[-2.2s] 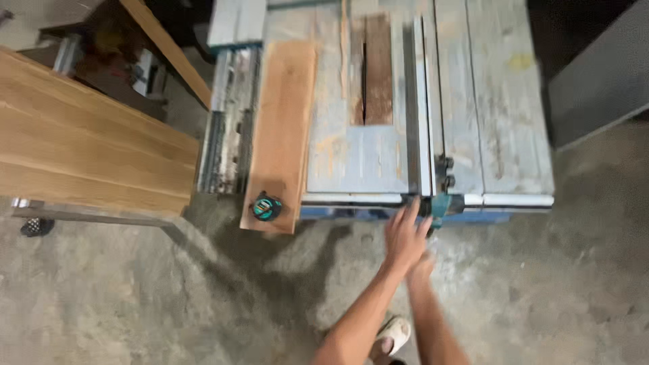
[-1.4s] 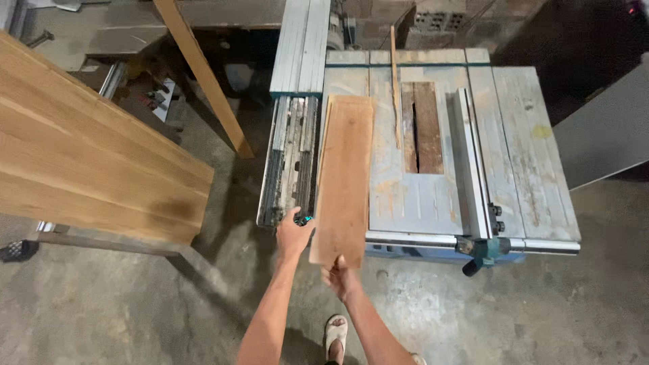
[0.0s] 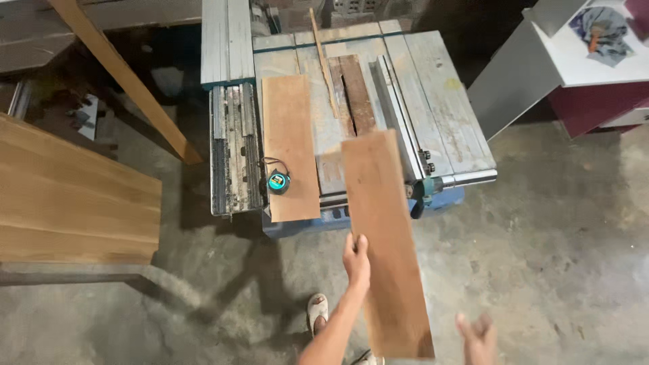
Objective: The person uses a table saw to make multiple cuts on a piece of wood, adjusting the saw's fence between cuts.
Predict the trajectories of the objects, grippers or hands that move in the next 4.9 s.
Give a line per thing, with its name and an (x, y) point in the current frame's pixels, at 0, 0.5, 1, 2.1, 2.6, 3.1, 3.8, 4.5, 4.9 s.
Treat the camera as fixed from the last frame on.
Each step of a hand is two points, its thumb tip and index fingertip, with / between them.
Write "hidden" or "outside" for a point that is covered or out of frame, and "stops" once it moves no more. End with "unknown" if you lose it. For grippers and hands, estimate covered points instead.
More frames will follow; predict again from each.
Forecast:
reddish wooden board with knots: (385, 243) (396, 222) (396, 206) (387, 185) (385, 177) (382, 167) (377, 152) (372, 136) (369, 128)
left hand: (363, 242)/(363, 241) (372, 220)/(358, 207) (381, 208)/(363, 193) (377, 191)/(359, 176) (375, 185)/(357, 170) (375, 189)/(357, 166) (376, 193)/(357, 165) stops
right hand: (456, 316)/(484, 318) (417, 307)/(419, 302) (421, 285)/(421, 289) (414, 263)/(418, 275) (406, 249)/(411, 264) (410, 239)/(415, 258) (403, 221)/(409, 235) (402, 207)/(408, 217) (401, 197)/(407, 209)

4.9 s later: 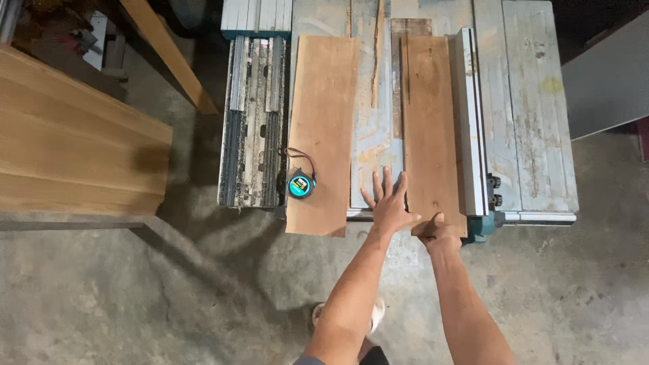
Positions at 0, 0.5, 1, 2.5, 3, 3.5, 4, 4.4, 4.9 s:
reddish wooden board with knots: (433, 136) (434, 131) (432, 124) (429, 87) (431, 68) (430, 63) (431, 48) (428, 36) (429, 23)
left hand: (421, 223)/(404, 177) (420, 214)/(405, 175) (421, 202)/(403, 169) (340, 207)/(329, 178) stops
right hand: (446, 222)/(448, 233) (435, 248)/(448, 234) (424, 232)/(428, 197) (429, 187)/(429, 154) (428, 175)/(428, 142) (427, 159)/(427, 126) (424, 139)/(424, 105) (424, 127)/(424, 95) (428, 116)/(427, 84)

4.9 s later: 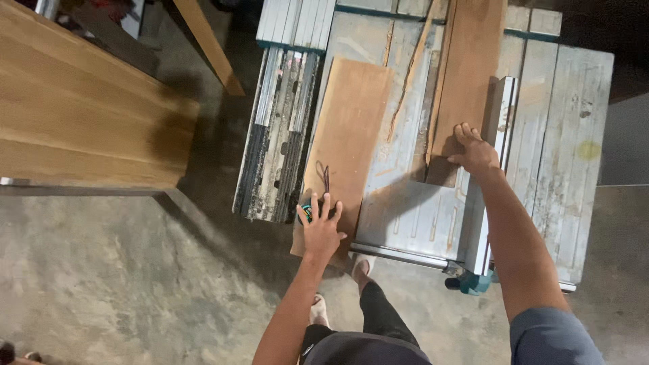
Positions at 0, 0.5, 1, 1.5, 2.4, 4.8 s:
reddish wooden board with knots: (469, 67) (474, 45) (478, 15) (484, 8) (485, 8) outside
left hand: (346, 240)/(340, 209) (346, 241)/(340, 211) (349, 243)/(343, 209) (347, 243)/(343, 213) (345, 246)/(342, 209) outside
right hand: (448, 162)/(454, 128) (453, 139)/(459, 105) (459, 97)/(464, 66) (444, 86)/(478, 50) (469, 35)/(518, 26) unknown

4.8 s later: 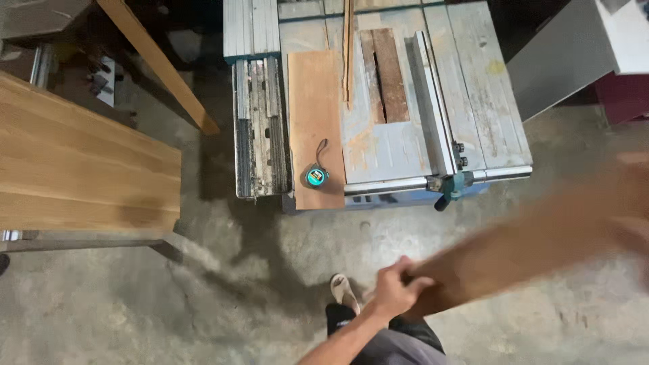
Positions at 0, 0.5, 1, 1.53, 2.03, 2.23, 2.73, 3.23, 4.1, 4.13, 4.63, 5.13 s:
reddish wooden board with knots: (532, 241) (310, 146) (317, 126) (316, 123) (317, 126) (318, 120) (319, 126) (313, 114) (319, 120) (318, 120) (311, 118) (327, 121)
left hand: (429, 280)/(414, 280) (285, 177)/(288, 188) (294, 163)/(291, 155) (300, 215)/(296, 200) (325, 195)/(342, 198) (333, 191)/(340, 193) (340, 191)/(342, 197) (319, 183)/(326, 186) (338, 187)/(342, 192) (337, 188)/(342, 192) (304, 195)/(304, 200) (335, 209)/(333, 218)

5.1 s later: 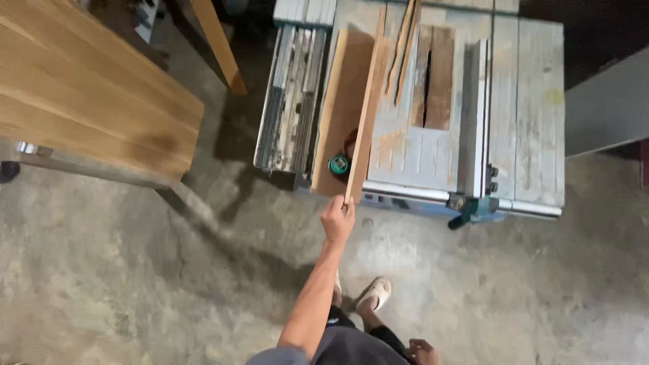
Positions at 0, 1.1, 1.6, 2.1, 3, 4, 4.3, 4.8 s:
teal and black tape measure: (339, 164) (339, 164) (339, 164) (339, 164) (339, 164) (339, 164) (346, 166) (313, 157)
reddish wooden board with knots: (367, 106) (359, 116) (368, 165) (431, 185) (565, 173) (536, 155) stops
wooden board with pale wavy edge: (344, 114) (344, 114) (344, 114) (344, 114) (344, 114) (344, 114) (344, 114) (359, 120)
left hand: (352, 199)/(347, 207) (343, 198)/(327, 179) (342, 261)/(327, 238) (395, 289)/(416, 286) (487, 297)/(476, 287) (331, 228)/(312, 216) (356, 186)/(352, 163) (321, 167)/(314, 151)
right hand: (408, 341)/(406, 341) (405, 347)/(401, 341) (423, 275)/(395, 258) (450, 334)/(446, 294) (535, 260)/(553, 237) (439, 264)/(436, 253) (355, 204)/(348, 209) (372, 213)/(365, 213)

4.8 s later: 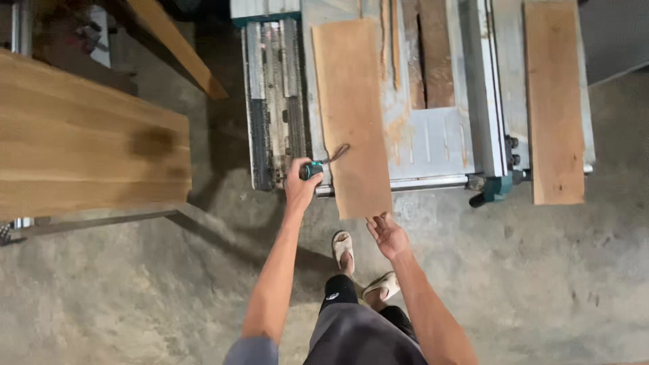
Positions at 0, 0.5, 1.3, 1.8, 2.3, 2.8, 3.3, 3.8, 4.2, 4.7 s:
teal and black tape measure: (310, 170) (350, 274) (291, 257) (269, 204) (270, 217) (266, 234) (270, 237) (331, 206) (351, 168) (370, 175)
aluminium saw fence with teal clamp: (489, 89) (489, 89) (489, 89) (489, 89) (489, 89) (489, 89) (489, 89) (489, 89) (489, 89) (508, 106)
left hand: (322, 179)/(311, 163) (336, 264)/(342, 267) (308, 251)/(304, 242) (288, 197)/(281, 199) (289, 213)/(287, 214) (285, 225)/(282, 229) (288, 233)/(283, 236) (330, 186)/(323, 191) (348, 153)/(333, 154) (481, 192)/(478, 183)
right hand: (386, 212)/(378, 211) (349, 284)/(355, 261) (403, 223)/(393, 222) (397, 185)/(403, 182) (396, 198)/(404, 195) (390, 206)/(394, 202) (391, 205)/(397, 201) (448, 249)/(462, 249) (547, 202)/(531, 201) (473, 208)/(482, 190)

